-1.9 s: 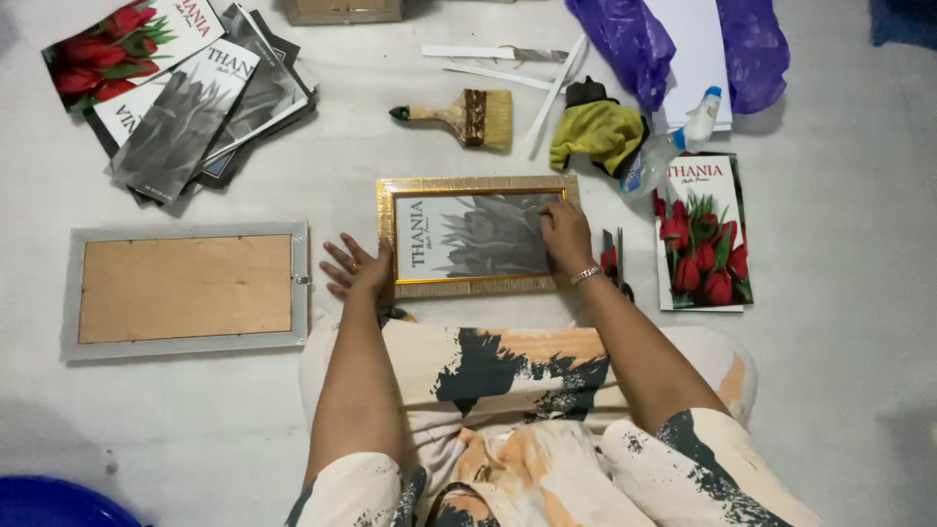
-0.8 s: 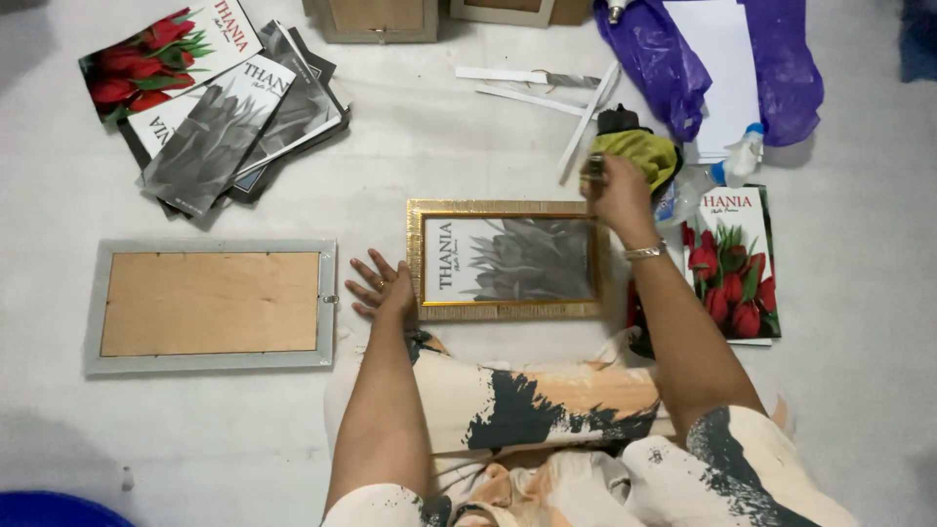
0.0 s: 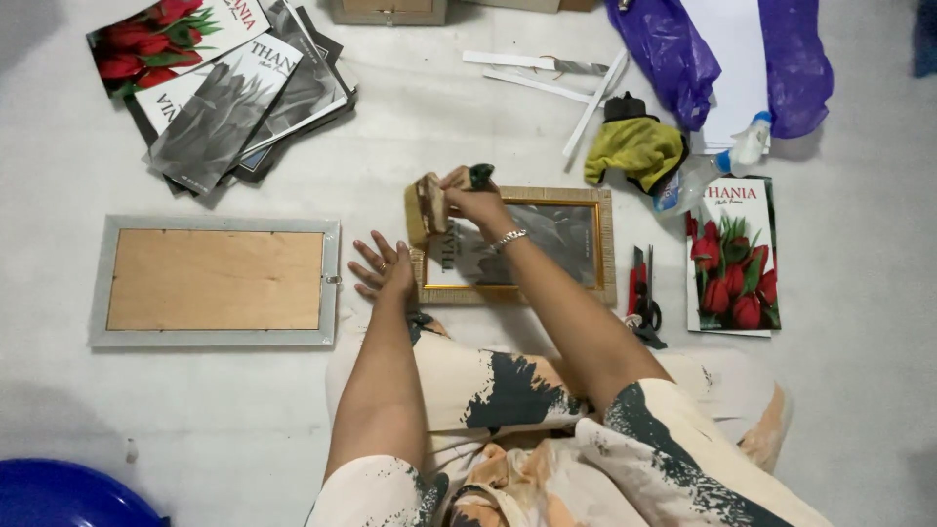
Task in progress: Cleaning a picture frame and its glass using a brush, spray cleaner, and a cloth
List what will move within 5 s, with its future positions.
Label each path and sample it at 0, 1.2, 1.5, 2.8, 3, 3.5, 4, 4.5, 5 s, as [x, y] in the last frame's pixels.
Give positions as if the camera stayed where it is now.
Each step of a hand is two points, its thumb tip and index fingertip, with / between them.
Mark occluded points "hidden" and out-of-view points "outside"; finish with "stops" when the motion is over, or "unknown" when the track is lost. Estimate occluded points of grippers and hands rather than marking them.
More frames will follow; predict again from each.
wide wooden paintbrush: [439, 202] [582, 260] [595, 250] [597, 232] [582, 221] [530, 203] [521, 143] [487, 150] [482, 154]
left hand: [399, 242]/[374, 235] [329, 239]/[341, 224] [327, 236]/[343, 218] [342, 229]/[358, 224] [347, 227]/[364, 223] [397, 244]/[361, 240] [410, 247]/[358, 239] [410, 250]/[359, 239] [403, 244]/[351, 238]
right hand: [440, 196]/[443, 187] [581, 257]/[595, 246] [587, 247]/[596, 244] [589, 229]/[600, 226] [595, 204]/[598, 203] [531, 200]/[538, 197] [501, 159]/[501, 148] [477, 154]/[475, 140] [691, 144]/[750, 149]

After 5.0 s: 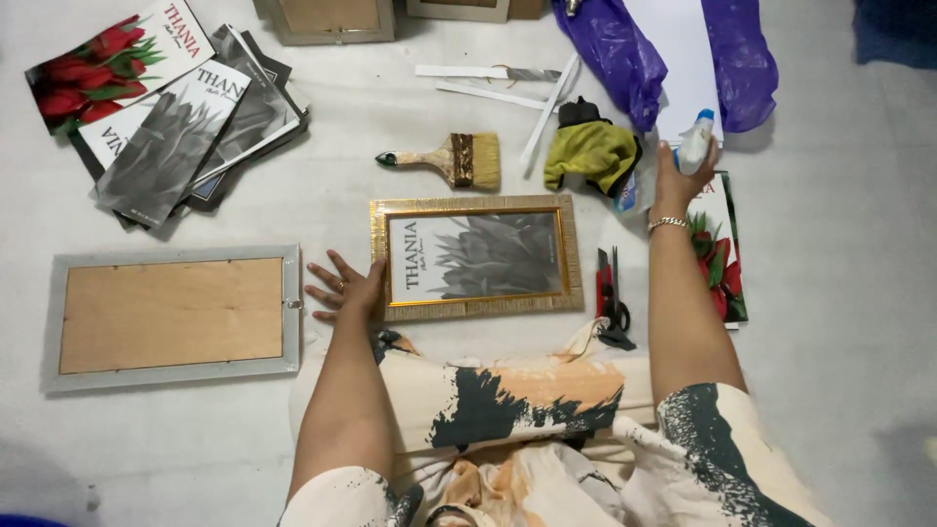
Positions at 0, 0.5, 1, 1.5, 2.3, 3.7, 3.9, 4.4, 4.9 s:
clear spray cleaner bottle: [662, 168] [606, 269] [572, 293] [636, 221] [657, 202] stops
yellow-green and black cloth: [591, 149] [591, 149] [591, 149] [591, 149] [595, 147] [438, 263] [427, 275] [430, 282] [427, 292]
left hand: [380, 256]/[327, 253] [376, 257]/[323, 253] [375, 256]/[321, 254] [376, 255]/[323, 252] [381, 258]/[327, 255] [366, 255]/[336, 257] stops
right hand: [655, 141]/[711, 143] [606, 211]/[601, 207] [522, 270]/[532, 262] [629, 183]/[661, 168] [587, 173]/[598, 161] [412, 289]/[423, 261] [413, 295]/[408, 276] [431, 307]/[418, 287] [404, 319]/[412, 305]

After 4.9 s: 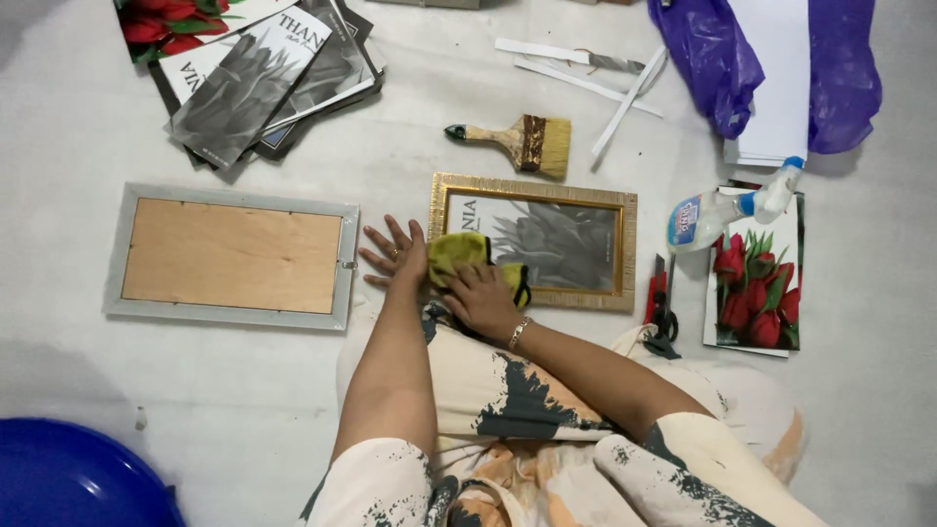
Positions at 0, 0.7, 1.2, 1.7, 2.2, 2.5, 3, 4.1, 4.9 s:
yellow-green and black cloth: [471, 266] [476, 258] [480, 212] [577, 220] [502, 206] [618, 221] [464, 214] [451, 226] [501, 264]
right hand: [446, 290]/[455, 277] [455, 274]/[448, 260] [463, 235]/[467, 219] [542, 215]/[563, 200] [484, 222]/[485, 207] [589, 224]/[609, 199] [442, 239]/[440, 208] [432, 256]/[427, 225] [501, 289]/[481, 266]

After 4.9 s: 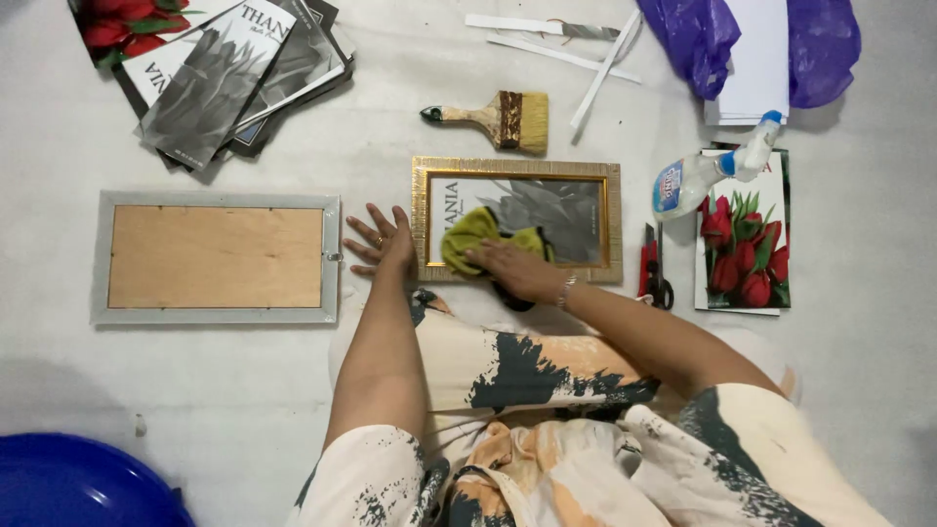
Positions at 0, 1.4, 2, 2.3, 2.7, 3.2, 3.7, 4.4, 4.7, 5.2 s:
yellow-green and black cloth: [488, 247] [501, 186] [503, 186] [428, 179] [607, 190] [504, 180] [461, 258] [489, 260] [524, 201] [521, 257]
right hand: [488, 272]/[467, 251] [505, 206]/[493, 186] [469, 196]/[478, 171] [412, 209]/[405, 193] [612, 214]/[595, 188] [463, 204]/[468, 173] [446, 299]/[435, 282] [472, 274]/[455, 257] [503, 208]/[496, 186] [534, 302]/[499, 253]

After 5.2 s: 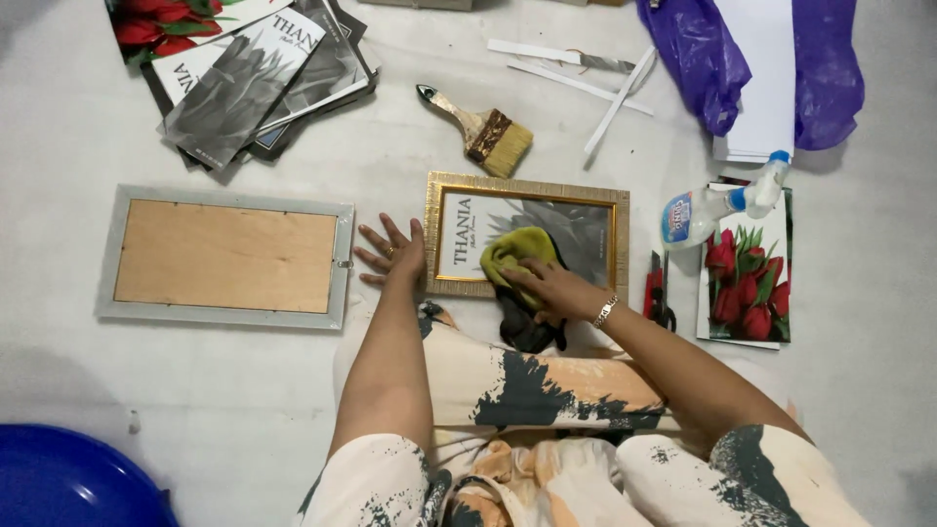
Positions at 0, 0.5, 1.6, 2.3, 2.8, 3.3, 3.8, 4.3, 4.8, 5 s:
yellow-green and black cloth: [524, 274] [514, 268] [473, 274] [540, 273] [533, 203] [592, 195] [598, 278] [602, 193] [582, 233] [480, 226]
left hand: [412, 219]/[380, 219] [413, 220]/[379, 219] [410, 217]/[378, 218] [429, 223]/[374, 212] [429, 223]/[373, 212] [430, 223]/[374, 210] [431, 223]/[376, 210] [434, 221]/[377, 209] [433, 222]/[378, 212] [416, 215]/[377, 214]
right hand: [536, 318]/[503, 268] [502, 255]/[491, 229] [478, 295]/[452, 276] [542, 294]/[523, 273] [535, 229]/[527, 196] [597, 218]/[585, 187] [606, 327]/[595, 269] [583, 216]/[603, 186] [573, 261]/[574, 226] [473, 257]/[469, 218]

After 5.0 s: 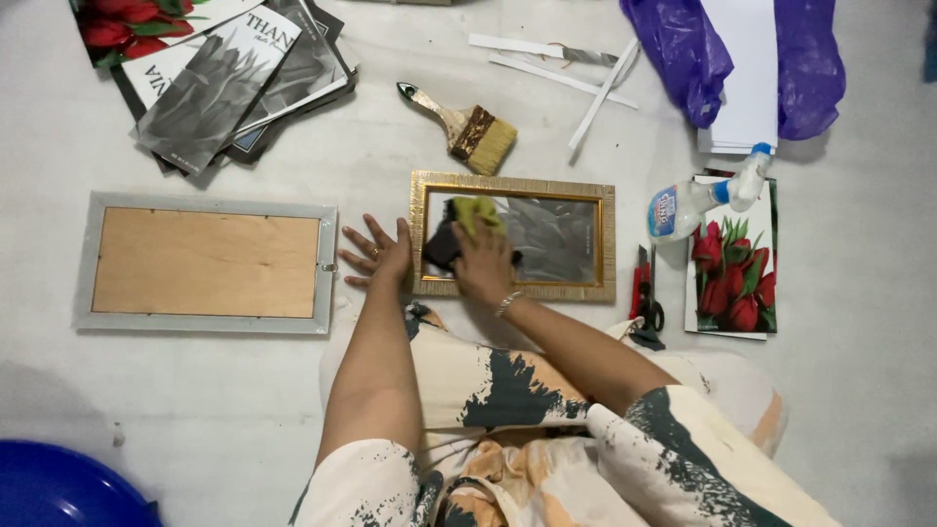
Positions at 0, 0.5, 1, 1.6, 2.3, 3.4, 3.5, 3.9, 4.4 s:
yellow-green and black cloth: [467, 230] [565, 282] [431, 271] [591, 253] [585, 249] [584, 246] [586, 245] [484, 268] [426, 189]
left hand: [402, 219]/[363, 219] [394, 218]/[363, 220] [392, 216]/[362, 218] [406, 225]/[375, 220] [392, 242]/[390, 248] [333, 169]/[323, 146] [343, 167]/[333, 176] [392, 222]/[360, 220] [401, 229]/[358, 222]
right hand: [460, 261]/[455, 222] [583, 300]/[561, 278] [446, 298]/[429, 270] [603, 266]/[595, 246] [598, 254]/[589, 232] [595, 251]/[589, 229] [593, 250]/[590, 227] [501, 287]/[481, 261] [430, 207]/[411, 176]

